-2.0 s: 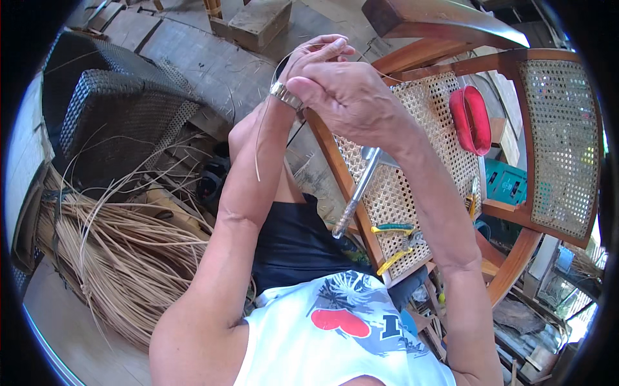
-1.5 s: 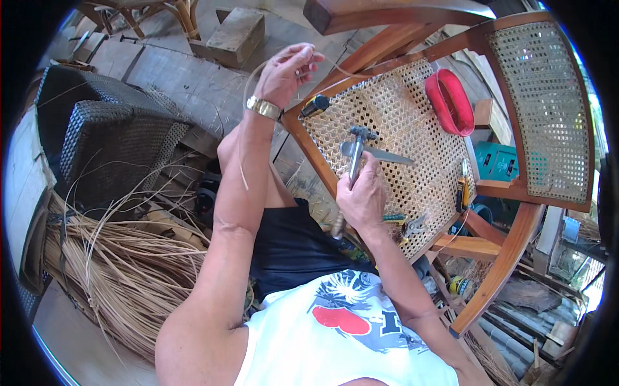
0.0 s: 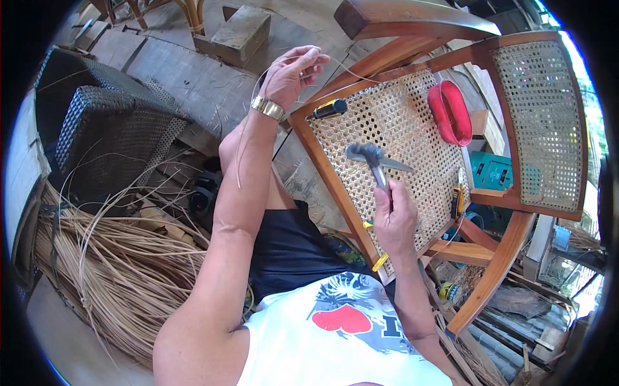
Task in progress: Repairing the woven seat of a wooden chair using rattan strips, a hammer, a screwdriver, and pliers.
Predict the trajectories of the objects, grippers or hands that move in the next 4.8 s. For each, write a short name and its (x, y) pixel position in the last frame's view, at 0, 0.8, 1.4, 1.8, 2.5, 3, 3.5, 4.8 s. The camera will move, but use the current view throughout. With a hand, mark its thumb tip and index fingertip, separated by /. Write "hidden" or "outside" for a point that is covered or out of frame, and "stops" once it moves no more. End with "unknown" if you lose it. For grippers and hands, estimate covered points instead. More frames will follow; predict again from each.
metal hammer: (379, 176) (386, 184) (390, 189) stops
black and yellow screwdriver: (327, 110) (325, 110) (319, 111) (347, 125) (442, 109) (422, 86) (415, 80) (407, 83)
right hand: (376, 191)/(382, 181) (321, 123)/(323, 85) (308, 92)/(312, 102) (339, 84)/(330, 109) (456, 100)/(455, 91) (431, 79)/(437, 81) (418, 70)/(428, 71) (407, 76)/(419, 78)

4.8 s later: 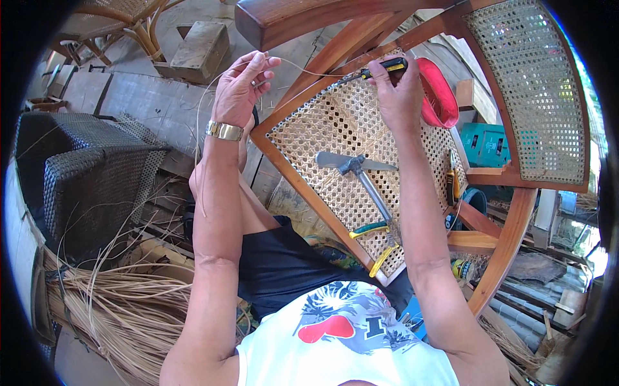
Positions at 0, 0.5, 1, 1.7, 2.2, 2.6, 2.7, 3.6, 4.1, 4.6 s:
black and yellow screwdriver: (373, 70) (370, 73) (347, 71) (363, 79) (431, 71) (421, 70) (418, 72) (408, 74) (390, 92) (389, 98)
long thin rattan strip: (232, 67) (233, 67) (233, 68) (233, 68) (232, 56) (229, 58) (228, 59) (227, 59) (226, 58) (236, 46)
right hand: (370, 63)/(386, 63) (368, 66)/(382, 62) (336, 77)/(348, 63) (357, 77)/(367, 69) (431, 68)/(439, 66) (414, 64)/(427, 67) (412, 66)/(426, 69) (400, 69)/(414, 73) (398, 88)/(408, 86) (505, 375)/(481, 347)

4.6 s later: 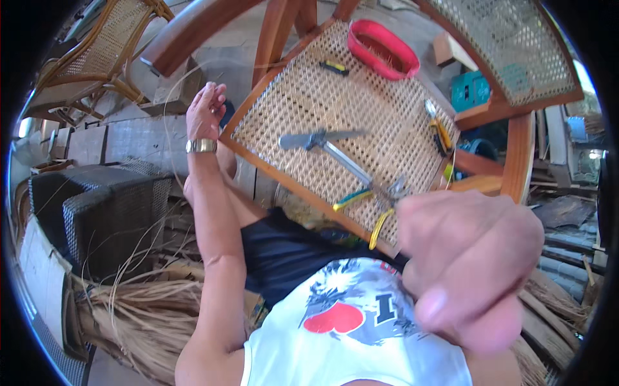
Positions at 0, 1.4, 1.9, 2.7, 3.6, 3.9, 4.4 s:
long thin rattan strip: (189, 73) hidden (203, 69) (190, 81) (189, 94) (190, 88) (190, 88)
left hand: (210, 85)/(215, 85) (188, 92)/(194, 92) (179, 102)/(186, 95) (178, 100)/(188, 94) (172, 117)/(179, 113) (200, 157)/(211, 153) (309, 133)/(299, 114)
right hand: (487, 352)/(442, 301) (532, 315)/(514, 317) (536, 81)/(524, 72) (376, 66)/(362, 49) (400, 69)/(397, 65) (398, 64)/(392, 63) (346, 96)/(344, 89)

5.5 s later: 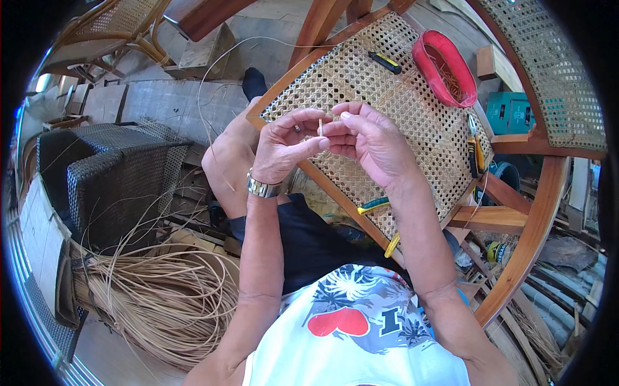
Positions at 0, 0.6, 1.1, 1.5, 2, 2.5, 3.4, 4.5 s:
long thin rattan strip: (214, 65) (214, 65) (214, 65) (214, 65) (214, 65) (214, 65) (214, 65) (284, 27)
small wooden peg: (320, 127) (340, 114) (332, 109) (343, 95) (334, 68) (330, 33) hidden (334, 42)
left hand: (325, 146)/(323, 115) (326, 143)/(325, 118) (322, 112)/(324, 104) (333, 104)/(338, 91) (327, 77)/(329, 68) (325, 40)/(326, 32) (300, 54)/(295, 54) (326, 20)/(330, 13)
right hand: (346, 114)/(337, 112) (328, 125)/(332, 108) (343, 108)/(342, 90) (350, 96)/(348, 74) (336, 68)/(336, 67) (334, 35)/(334, 35) (371, 31)/(372, 30) (343, 44)/(340, 42)

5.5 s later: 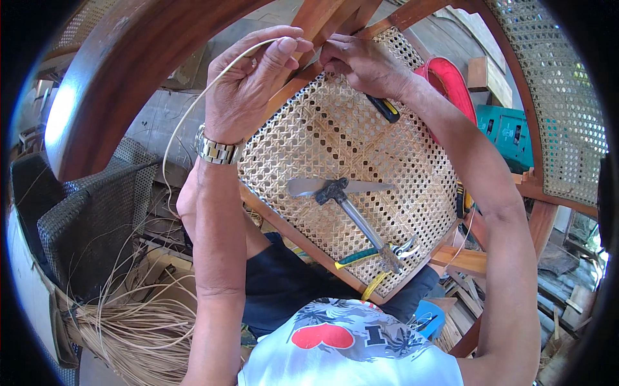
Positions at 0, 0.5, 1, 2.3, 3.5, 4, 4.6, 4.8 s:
metal hammer: (359, 219) (359, 219) (359, 219) (359, 219) (359, 219) (359, 219) (366, 184) (381, 135)
black and yellow screwdriver: (384, 107) (384, 107) (384, 107) (376, 101) (448, 38) (429, 45) (416, 45) (416, 45)
long thin rattan strip: (233, 64) (215, 97) (231, 107) (254, 121) (251, 108) (243, 109) (248, 123) (255, 119)
left hand: (292, 47)/(299, 33) (260, 89)/(267, 73) (281, 101)/(290, 95) (290, 96)/(278, 96) (288, 88)/(280, 86) (291, 85)/(282, 81) (290, 89)/(281, 89) (291, 90)/(283, 89)
right hand: (328, 65)/(327, 61) (333, 72)/(326, 65) (334, 71)/(332, 69) (376, 121)/(392, 95) (443, 32)/(463, 39) (439, 51)/(458, 54) (361, 209)/(370, 201) (374, 160)/(382, 137)

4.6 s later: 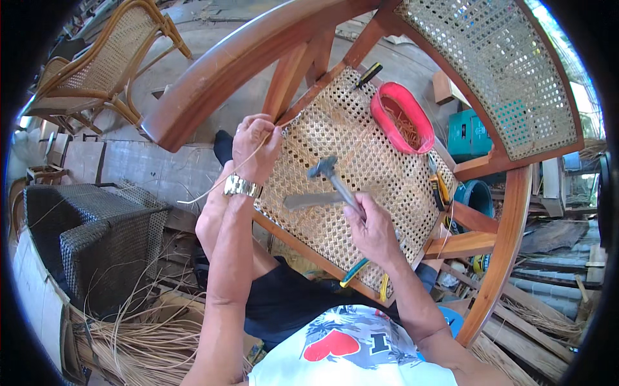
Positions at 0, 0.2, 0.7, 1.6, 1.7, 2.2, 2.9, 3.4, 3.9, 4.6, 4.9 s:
metal hammer: (345, 192) (347, 150) (328, 133) (328, 128) (330, 129) (326, 121) (357, 145) (375, 160) stops
long thin rattan strip: (250, 156) (255, 154) (258, 158) (255, 155) (257, 157) (249, 152) (246, 140) (247, 142) (243, 143) (235, 110) (212, 107)
left hand: (277, 130)/(271, 130) (278, 131)/(272, 130) (280, 134)/(273, 133) (278, 132)/(271, 132) (278, 133)/(271, 133) (276, 132)/(271, 130) (268, 133)/(270, 117) (266, 132)/(263, 113) (261, 128)/(259, 112) (231, 107)/(229, 98) (209, 109)/(217, 112)
right hand: (346, 214)/(353, 207) (346, 170)/(350, 153) (336, 156)/(336, 132) (336, 146)/(335, 124) (336, 148)/(334, 126) (339, 143)/(336, 124) (321, 123)/(310, 103) (318, 128)/(309, 110) (314, 136)/(308, 117) (438, 352)/(432, 341) (502, 297)/(495, 284)

